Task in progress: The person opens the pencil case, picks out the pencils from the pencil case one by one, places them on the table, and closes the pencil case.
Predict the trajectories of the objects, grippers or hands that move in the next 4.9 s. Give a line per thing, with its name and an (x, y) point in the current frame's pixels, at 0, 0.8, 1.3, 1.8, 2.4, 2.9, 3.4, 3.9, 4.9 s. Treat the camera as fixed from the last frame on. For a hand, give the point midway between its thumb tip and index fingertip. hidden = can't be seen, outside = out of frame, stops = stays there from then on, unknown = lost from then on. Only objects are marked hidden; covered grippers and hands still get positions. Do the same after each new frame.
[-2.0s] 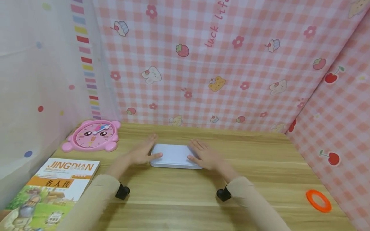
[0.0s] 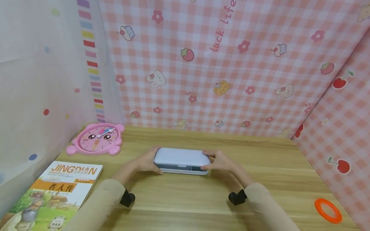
dark blue striped pencil: hidden hidden hidden hidden hidden hidden (175, 153) (182, 151) (226, 147)
right hand: (200, 157) (205, 138) (203, 142) (201, 145) (192, 154) (193, 156) (191, 154) (197, 150) (234, 148)

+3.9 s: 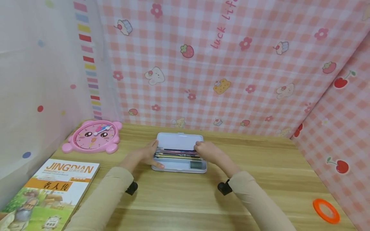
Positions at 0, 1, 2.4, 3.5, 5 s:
dark blue striped pencil: (181, 150) (225, 146) stops
red striped pencil: hidden (177, 153) (177, 153) (179, 150) (227, 148)
right hand: (196, 149) (234, 148) (214, 146) (195, 150) (236, 149)

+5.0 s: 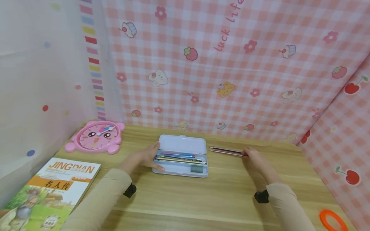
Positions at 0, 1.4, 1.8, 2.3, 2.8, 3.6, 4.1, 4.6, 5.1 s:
yellow striped pencil: (179, 160) (179, 160) (179, 160) (178, 159) (177, 158) (201, 149) (229, 151) stops
right hand: (240, 154) (217, 151) (197, 159) (194, 160) (188, 161) (215, 150) (239, 153) (236, 153) (219, 152)

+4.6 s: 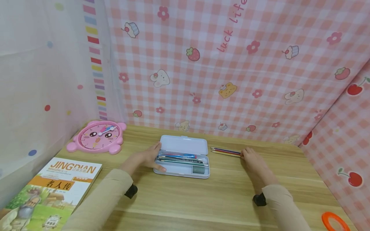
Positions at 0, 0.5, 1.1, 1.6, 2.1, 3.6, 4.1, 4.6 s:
green striped pencil: hidden hidden (179, 161) (179, 160) (181, 157) (231, 155) stops
right hand: (238, 154) (221, 153) (195, 162) (196, 162) (198, 158) (239, 155) (233, 154) (201, 156)

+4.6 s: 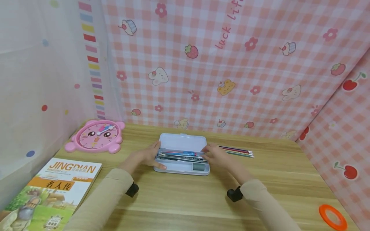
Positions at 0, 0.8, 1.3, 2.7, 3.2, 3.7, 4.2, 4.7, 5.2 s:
teal striped pencil: (181, 156) (183, 154) (203, 149) (232, 154) stops
black and silver striped pencil: hidden hidden hidden (182, 158) (182, 158) (182, 158) (181, 157) (186, 153) (215, 149)
right hand: (200, 153) (200, 154) (218, 150) (242, 155) (224, 153) (200, 155) (195, 158) (200, 153) (227, 149)

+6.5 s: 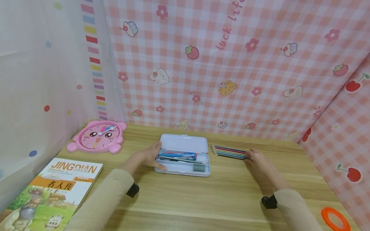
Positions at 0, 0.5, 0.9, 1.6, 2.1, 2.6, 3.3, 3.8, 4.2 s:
teal green striped pencil: (184, 161) (184, 161) (184, 161) (181, 158) (210, 150) (233, 157) (233, 158) (235, 159) (236, 159)
right hand: (241, 156) (220, 149) (197, 159) (197, 158) (224, 151) (245, 157) (245, 160) (218, 150) (204, 147)

